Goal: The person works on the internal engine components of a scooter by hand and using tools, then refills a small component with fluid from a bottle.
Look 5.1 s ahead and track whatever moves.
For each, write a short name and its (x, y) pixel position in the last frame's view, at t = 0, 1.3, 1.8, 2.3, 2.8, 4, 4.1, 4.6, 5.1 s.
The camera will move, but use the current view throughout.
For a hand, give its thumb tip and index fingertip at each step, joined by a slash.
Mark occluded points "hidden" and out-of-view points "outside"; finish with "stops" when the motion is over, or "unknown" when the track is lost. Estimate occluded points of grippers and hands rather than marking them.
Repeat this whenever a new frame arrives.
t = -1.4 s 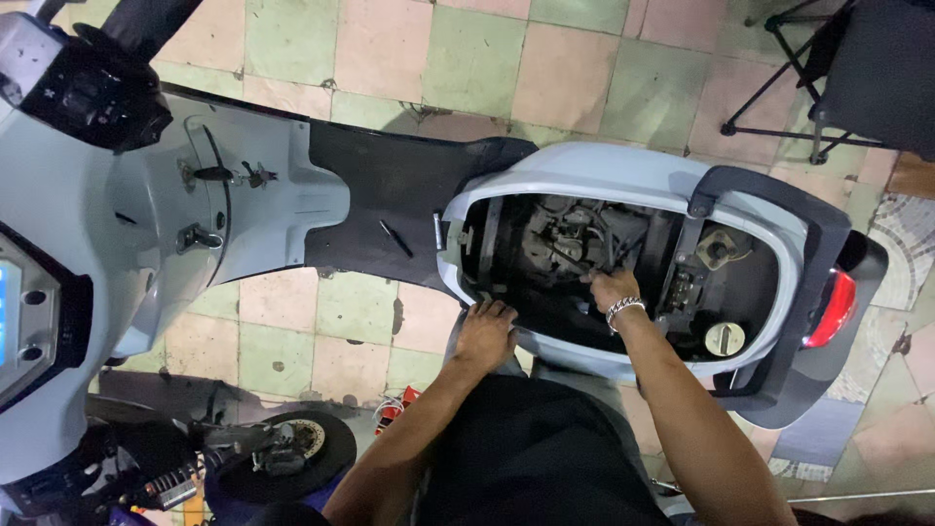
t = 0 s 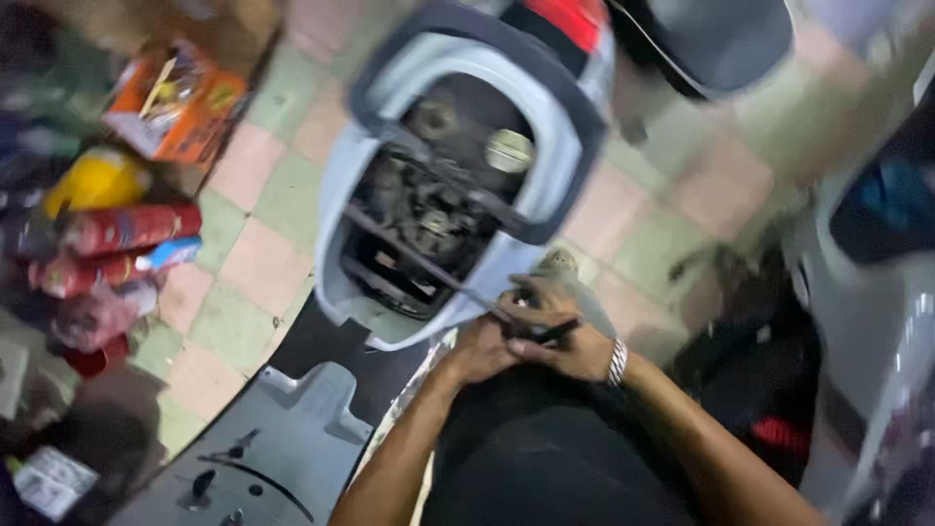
black T-handle socket wrench: (431, 269) (502, 336) (508, 334) (533, 335) (371, 290) (390, 241) (395, 242) (386, 237) (393, 239)
black-handled screwdriver: (552, 332) hidden hidden hidden (307, 318) hidden hidden hidden hidden
left hand: (530, 354)/(525, 304) (550, 349)/(547, 338) (541, 345)/(539, 334) (525, 396)/(519, 379) (329, 318)/(319, 299) (374, 246)/(369, 229) (377, 249)/(372, 230) (376, 247)/(366, 233) (381, 259)/(374, 242)
right hand: (517, 346)/(503, 307) (522, 245)/(519, 246) (525, 290)/(530, 270) (549, 281)/(545, 276) (564, 173)/(572, 187) (560, 179)/(559, 189) (559, 179)/(562, 190) (561, 166)/(561, 183) (564, 174)/(565, 190)

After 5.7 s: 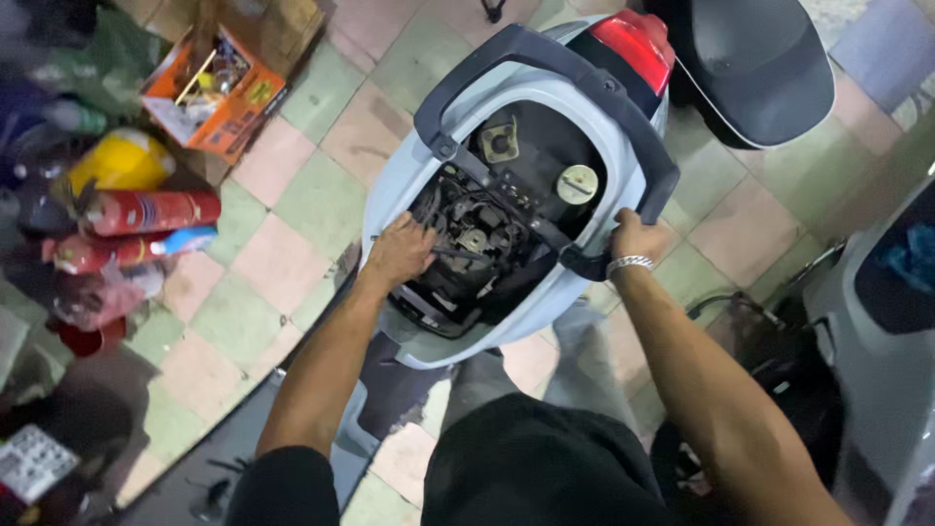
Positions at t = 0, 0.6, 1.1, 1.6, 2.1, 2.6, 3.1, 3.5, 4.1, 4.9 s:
black T-handle socket wrench: (453, 254) (466, 288) (460, 302) (493, 339) (500, 242) (501, 240) (498, 258) (494, 278) (491, 283) (481, 285)
black-handled screwdriver: hidden hidden hidden hidden (454, 349) (469, 332) (480, 303) hidden hidden hidden
left hand: (434, 260)/(428, 240) (469, 306)/(456, 312) (469, 324)/(456, 331) (504, 344)/(490, 358) (455, 337)/(457, 344) (469, 321)/(469, 325) (478, 297)/(482, 303) (492, 303)/(487, 300) (495, 303)/(494, 307) (478, 295)/(504, 309)
right hand: (622, 214)/(620, 226) (618, 215)/(618, 222) (604, 204)/(610, 218) (515, 329)/(511, 339) (504, 263)/(515, 271) (497, 256)/(508, 259) (504, 256)/(509, 261) (511, 286)/(509, 274) (507, 276)/(507, 270) (501, 282)/(512, 278)

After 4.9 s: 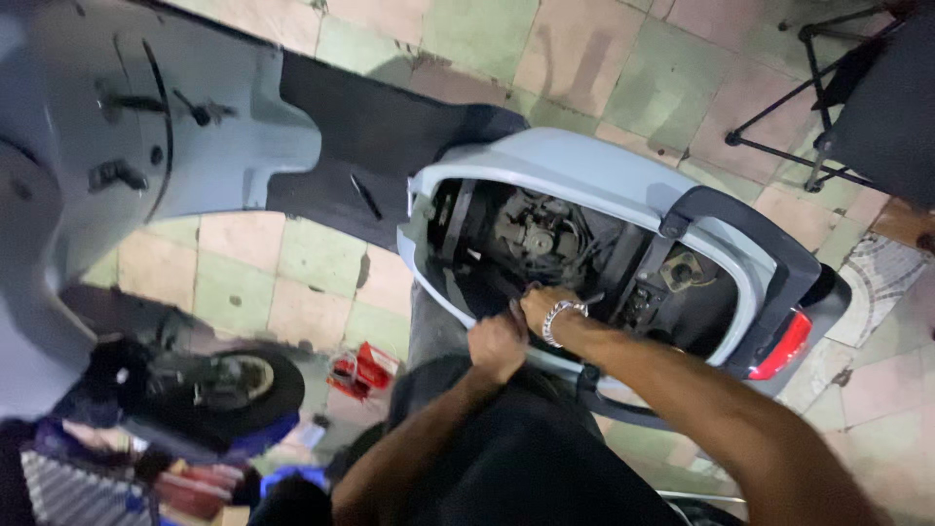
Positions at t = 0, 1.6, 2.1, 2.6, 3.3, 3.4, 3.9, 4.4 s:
black T-handle socket wrench: (519, 295) (536, 273) (531, 267) (550, 257) (545, 276) (545, 270) (552, 271) (544, 266)
left hand: (519, 307)/(514, 335) (530, 256)/(532, 257) (536, 253)/(536, 254) (531, 240)/(539, 246) (499, 244)/(528, 237) (503, 246)/(525, 243) (507, 239)/(526, 234) (506, 239)/(523, 234)
right hand: (528, 310)/(531, 313) (546, 299)/(547, 295) (518, 267)/(512, 241) (519, 316)/(524, 293) (526, 246)/(532, 245) (526, 245)/(532, 243) (530, 241)/(534, 244) (531, 241)/(522, 249)

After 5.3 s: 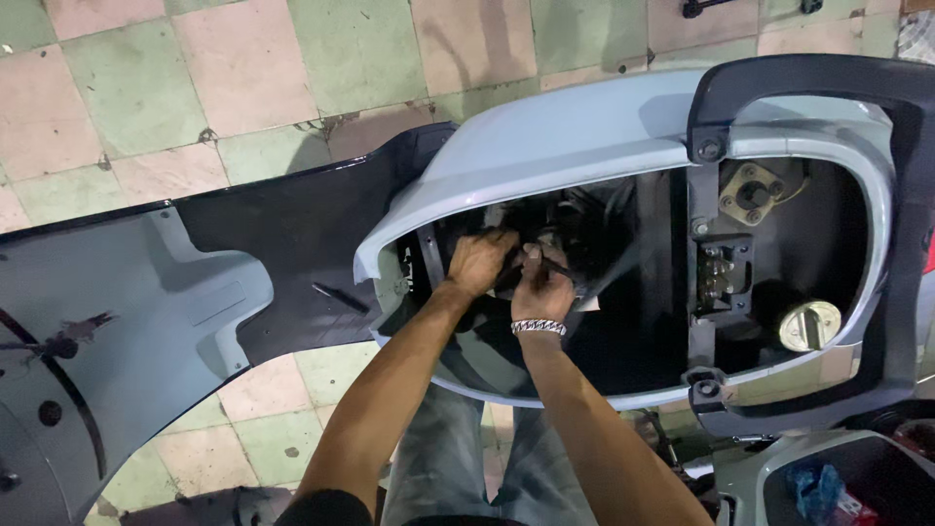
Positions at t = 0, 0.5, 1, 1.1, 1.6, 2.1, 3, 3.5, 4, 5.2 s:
black T-handle socket wrench: (562, 270) (565, 264) (603, 246) (605, 250) (588, 269) (588, 285) (607, 295) (596, 308) (605, 312) (588, 298)
left hand: (507, 254)/(513, 237) (507, 254)/(523, 238) (481, 247)/(486, 244) (483, 244)/(484, 246) (490, 245)/(478, 249) (525, 268)/(533, 271) (542, 270)/(544, 268) (539, 273)/(542, 288) (538, 271)/(539, 269) (531, 261)/(528, 272)
right hand: (535, 247)/(532, 245) (538, 246)/(532, 244) (559, 239)/(560, 246) (560, 240)/(560, 249) (555, 262)/(556, 260) (547, 286)/(548, 274) (561, 279)/(551, 283) (565, 304)/(558, 287) (557, 300)/(563, 308) (540, 290)/(555, 295)

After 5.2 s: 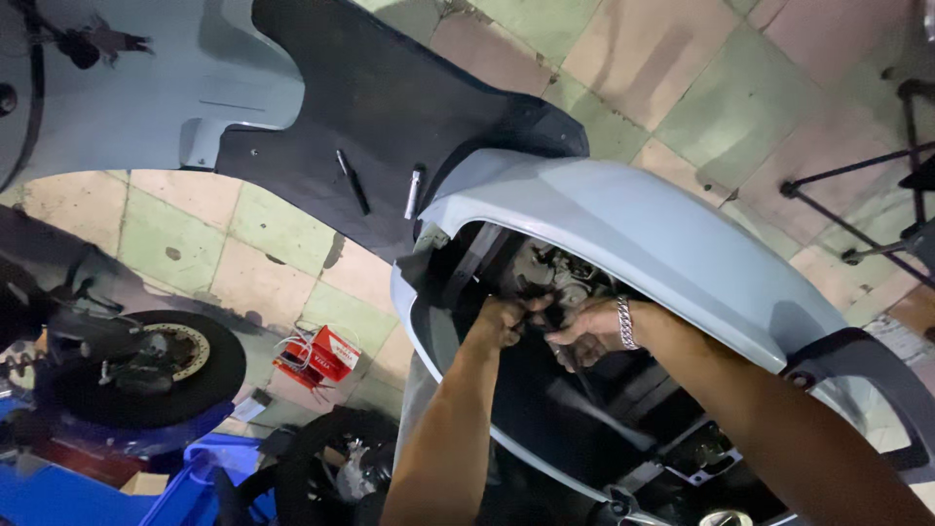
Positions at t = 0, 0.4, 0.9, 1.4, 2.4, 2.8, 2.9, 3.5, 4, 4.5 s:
black T-handle socket wrench: (576, 371) (575, 372) (570, 377) (575, 382) (562, 361) (562, 365) (561, 366) (576, 389) stops
left hand: (549, 301)/(537, 305) (531, 298)/(537, 304) (513, 296)/(508, 302) (512, 291)/(513, 297) (498, 278)/(505, 290) (499, 279)/(507, 291) (499, 280)/(507, 292) (514, 281)/(520, 292) (519, 275)/(521, 285) (504, 272)/(519, 296)
right hand: (550, 340)/(555, 352) (555, 340)/(553, 351) (545, 346)/(558, 353) (553, 348)/(554, 356) (549, 339)/(553, 349) (550, 348)/(554, 346) (548, 350)/(556, 339) (561, 367)/(568, 369) stops

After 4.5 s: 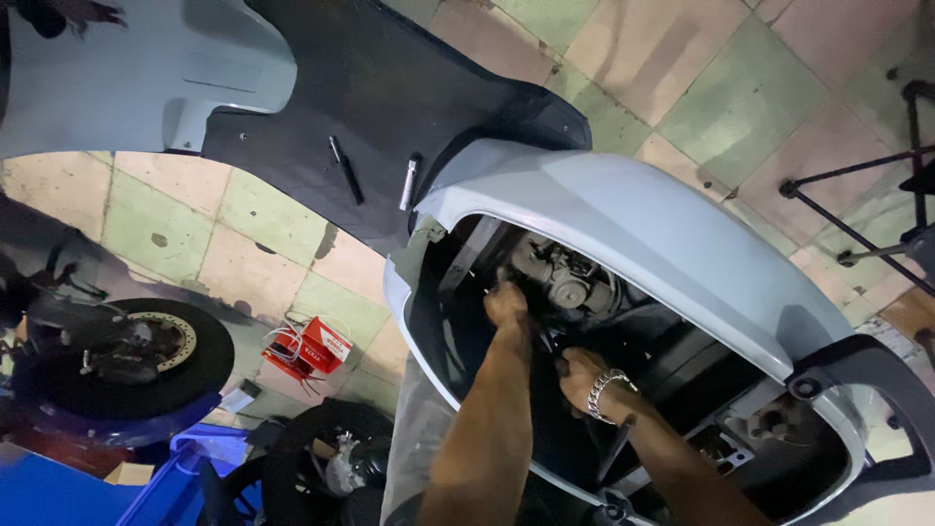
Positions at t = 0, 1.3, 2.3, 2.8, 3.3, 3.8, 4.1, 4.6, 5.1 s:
black T-handle socket wrench: (576, 394) (578, 394) (580, 388) (583, 385) (435, 341) (352, 274) (356, 268) (325, 442) hidden
black-handled screwdriver: hidden hidden hidden hidden (363, 294) (353, 104) (349, 119) hidden hidden
left hand: (501, 267)/(516, 292) (523, 271)/(521, 285) (513, 267)/(511, 281) (485, 265)/(485, 272) (368, 318)/(382, 314) (351, 122)/(345, 127) (356, 142)/(346, 116) (344, 269)/(348, 262) outside
right hand: (562, 365)/(565, 374) (564, 363)/(565, 369) (562, 359)/(565, 362) (560, 356)/(564, 357) (405, 331)/(411, 352) (344, 288)/(342, 268) (348, 280)/(348, 260) (340, 464)/(348, 427) (294, 507)/(293, 485)

